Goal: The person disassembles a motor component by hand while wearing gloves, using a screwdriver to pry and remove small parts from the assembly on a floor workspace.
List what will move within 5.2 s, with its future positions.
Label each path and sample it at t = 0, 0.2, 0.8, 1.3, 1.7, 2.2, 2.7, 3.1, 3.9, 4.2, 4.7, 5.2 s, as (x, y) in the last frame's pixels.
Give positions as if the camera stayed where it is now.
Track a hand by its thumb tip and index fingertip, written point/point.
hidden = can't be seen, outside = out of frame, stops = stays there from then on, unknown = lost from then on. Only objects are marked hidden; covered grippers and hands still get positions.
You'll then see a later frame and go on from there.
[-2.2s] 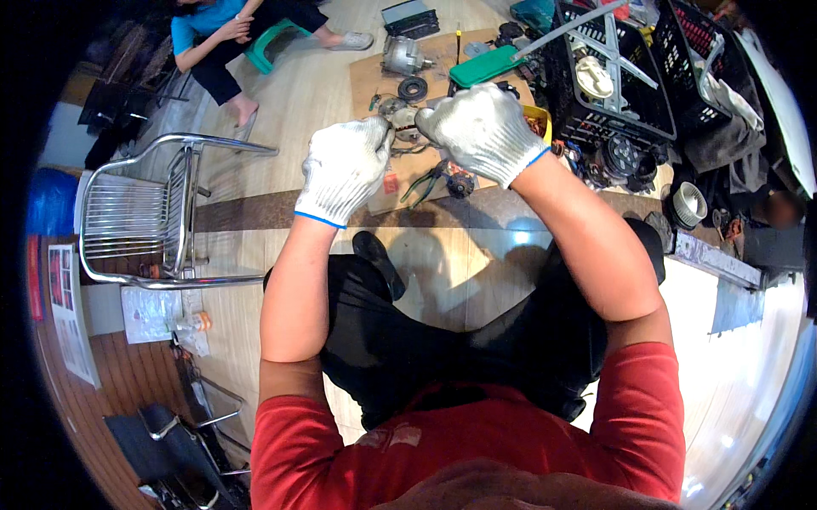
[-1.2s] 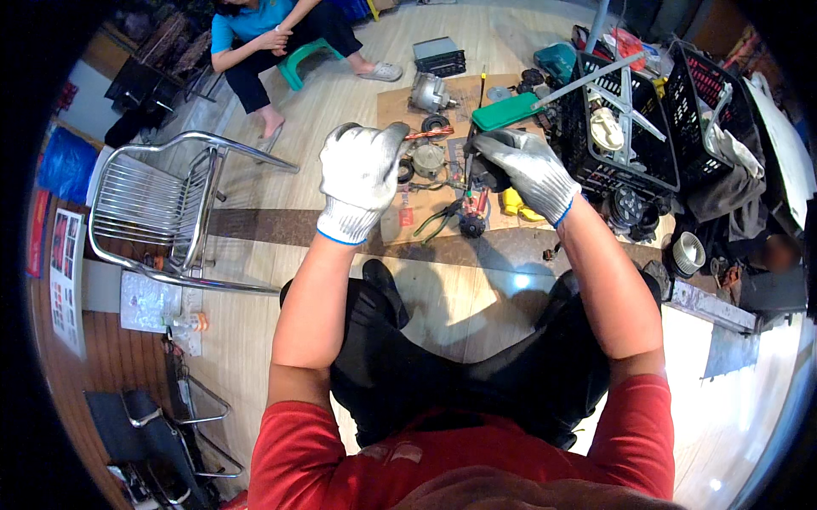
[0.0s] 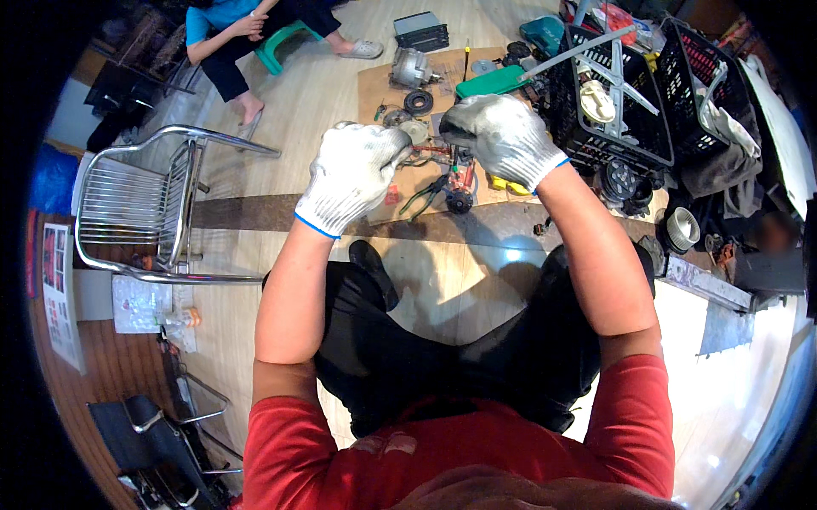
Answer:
twisted copper wire piece: (426, 143) (419, 137) (392, 109) (423, 133) (443, 136) (431, 112) (430, 115) (439, 152) (417, 121) (401, 107) (423, 122) (433, 143)
left hand: (403, 154)/(398, 144) (393, 149)/(389, 142) (368, 123)/(364, 113) (394, 146)/(404, 125) (427, 148)/(430, 128) (405, 136)/(410, 111) (411, 129)/(405, 121) (415, 155)/(412, 145) (400, 131)/(395, 129) (381, 120)/(378, 117) (401, 135)/(401, 124) (413, 150)/(414, 137)
right hand: (463, 135)/(454, 124) (461, 136)/(458, 133) (454, 161)/(461, 159) (449, 130)/(445, 124) (457, 129)/(459, 129) (449, 139)/(451, 132) (438, 146)/(433, 146) (452, 141)/(441, 129) (437, 147)/(450, 144) (441, 140)/(455, 132) (447, 140)/(447, 106) (457, 151)/(458, 128)

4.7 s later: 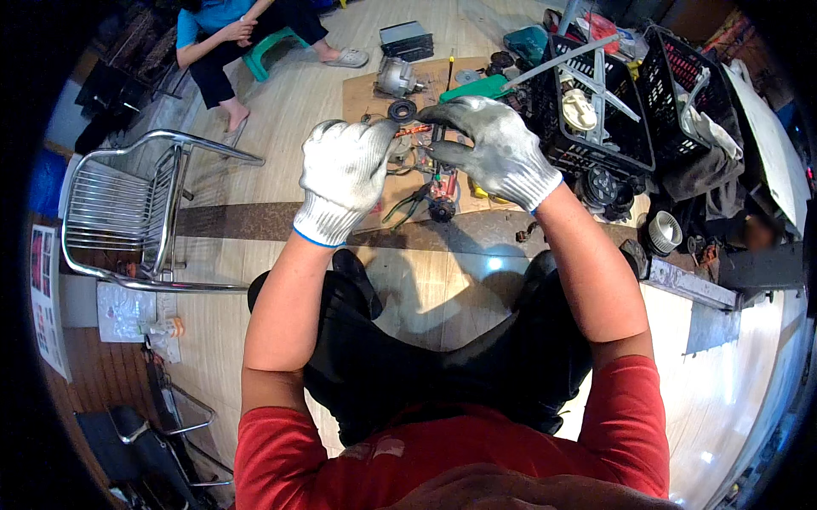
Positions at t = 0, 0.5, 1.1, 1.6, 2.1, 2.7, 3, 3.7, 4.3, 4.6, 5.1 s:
twisted copper wire piece: (411, 129) (421, 149) (416, 128) (423, 128) (421, 138) (429, 149) (434, 154) (442, 143) (443, 151) (439, 150) (437, 156)
left hand: (389, 141)/(390, 130) (401, 157)/(402, 143) (384, 145)/(393, 126) (401, 141)/(396, 132) (392, 145)/(403, 155) (415, 152)/(412, 163) (419, 160)/(417, 162) (426, 157)/(421, 142) (433, 165)/(430, 154) (426, 163)/(422, 152) (424, 168)/(419, 158)
right hand: (435, 146)/(435, 114) (444, 158)/(445, 135) (442, 135)/(450, 139) (430, 145)/(429, 135) (440, 142)/(436, 123) (446, 160)/(442, 130) (446, 160)/(448, 137) (449, 152)/(460, 134) (454, 161)/(466, 138) (456, 159)/(461, 127) (453, 166)/(462, 145)

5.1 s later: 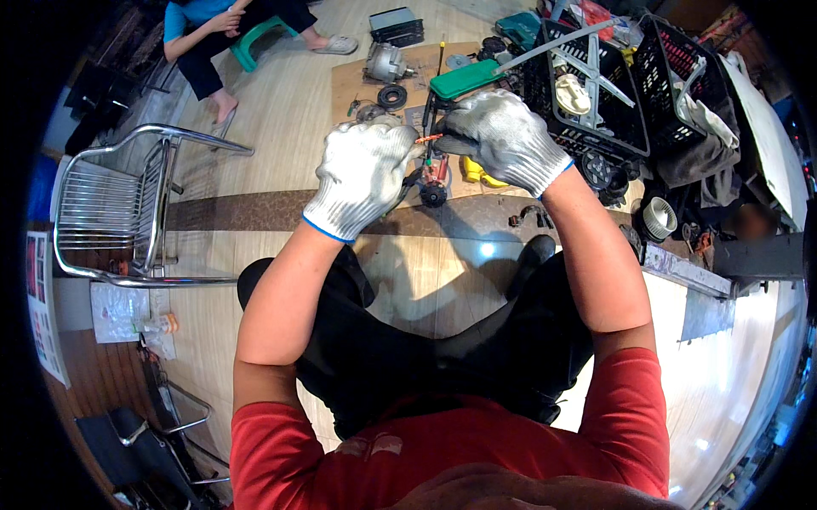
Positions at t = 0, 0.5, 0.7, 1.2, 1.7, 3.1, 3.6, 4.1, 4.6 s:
twisted copper wire piece: (428, 138) (428, 123) (433, 127) (431, 129) (426, 113) (432, 127) (441, 134) (445, 127) (444, 128)
left hand: (414, 149)/(409, 139) (412, 135)/(409, 133) (415, 138)/(412, 134) (415, 142)/(409, 144) (406, 139)/(407, 133) (424, 139)/(419, 124) (427, 137)/(432, 156) (428, 137)/(436, 151) (432, 146)/(438, 148)
right hand: (443, 147)/(453, 126) (452, 136)/(450, 95) (451, 138)/(452, 111) (448, 138)/(447, 118) (443, 118)/(442, 116) (450, 132)/(453, 114) (468, 129)/(463, 109) (465, 126)/(458, 110) (463, 122)/(455, 114)

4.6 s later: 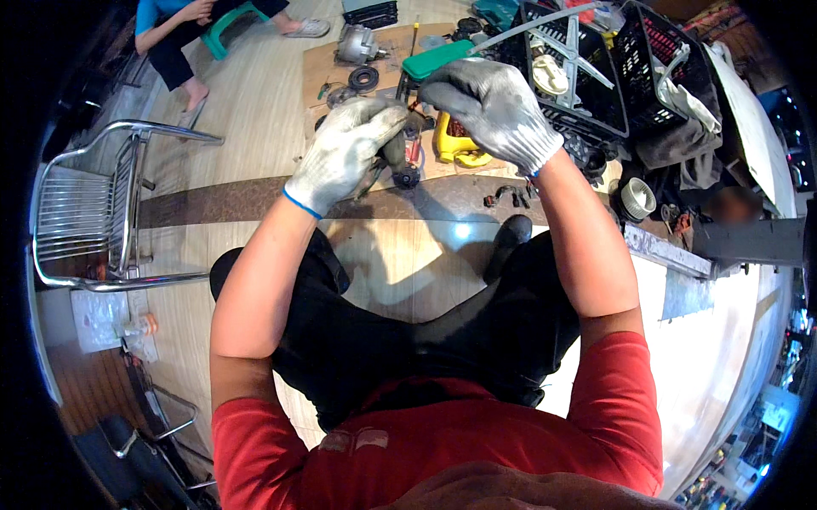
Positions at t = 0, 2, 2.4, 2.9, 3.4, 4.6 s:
twisted copper wire piece: (414, 106) (424, 87) (424, 89) (421, 88) (423, 99) hidden
left hand: (401, 125)/(408, 127) (385, 110)/(402, 111) (399, 132)/(408, 122) (405, 117)/(403, 119) stops
right hand: (434, 99)/(425, 91) (453, 42)/(441, 60) (444, 52)/(436, 65) (445, 53)/(432, 67) (430, 61)/(428, 77) (428, 67)/(420, 79)

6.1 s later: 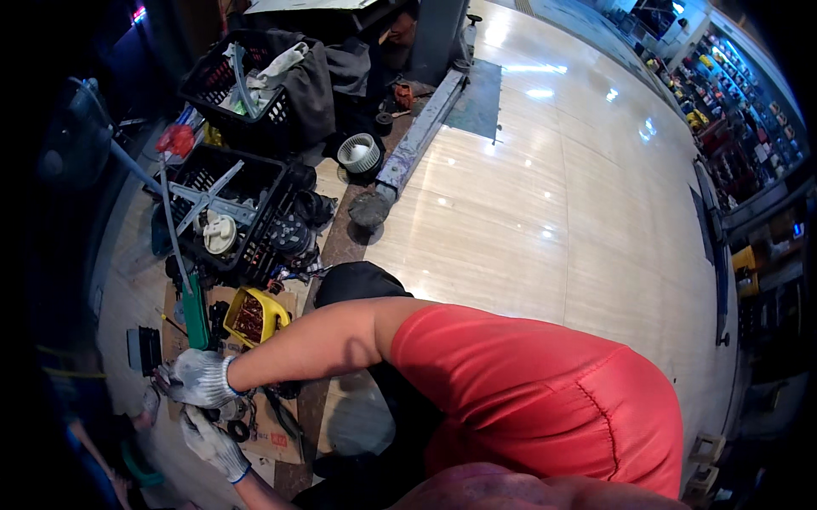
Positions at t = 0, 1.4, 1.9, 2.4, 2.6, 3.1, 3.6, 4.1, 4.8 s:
twisted copper wire piece: hidden (185, 412) (180, 404) (178, 404) (179, 403) (191, 409) (201, 377) (215, 344) hidden
left hand: (186, 405)/(187, 403) (187, 423)/(203, 420) (186, 409)/(192, 405) (207, 421)/(191, 409) (208, 420)/(192, 409) (204, 422)/(196, 416) (231, 423)/(230, 430) (234, 428)/(230, 430) (233, 434)/(230, 436)
right hand: (176, 393)/(188, 387) (175, 401)/(164, 403) (180, 392)/(169, 383) (172, 394)/(168, 390) (164, 389)/(170, 384) (170, 396)/(177, 384) (159, 336)/(172, 320) (182, 336)/(191, 315) (195, 294)/(202, 281)

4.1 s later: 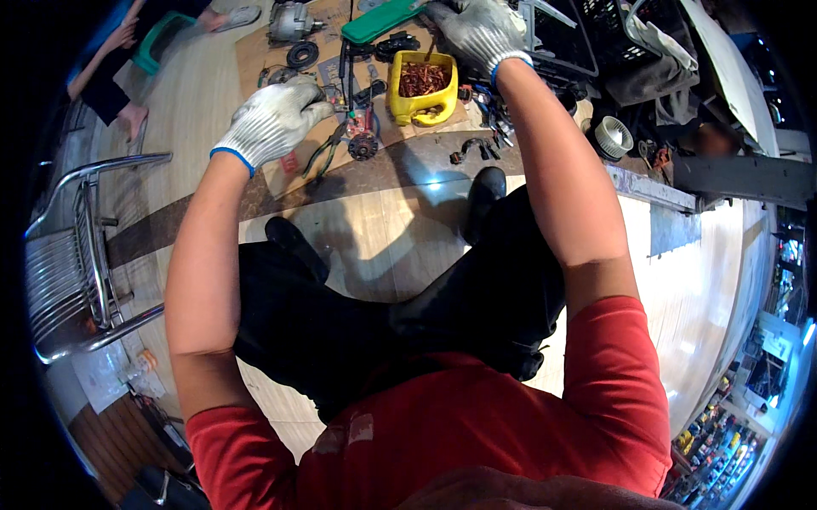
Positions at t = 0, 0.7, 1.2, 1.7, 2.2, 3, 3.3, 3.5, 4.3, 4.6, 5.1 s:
left hand: (330, 104)/(313, 100) (317, 105)/(304, 104) (278, 102)/(268, 102) (292, 101)/(282, 96) (297, 102)/(289, 95) (288, 75)/(261, 53) (294, 101)/(279, 82) (292, 102)/(279, 86) (287, 103)/(276, 87) (282, 107)/(272, 96) (274, 137)/(266, 130)
right hand: (431, 4)/(453, 12) (442, 11)/(454, 15) (495, 5)/outside (495, 27)/(493, 4) (487, 28)/(504, 19) (495, 40)/(521, 35) (480, 28)/(495, 17) (478, 34)/(492, 23) (474, 34)/(474, 23) (476, 34)/(495, 27) (471, 26)/(490, 26)

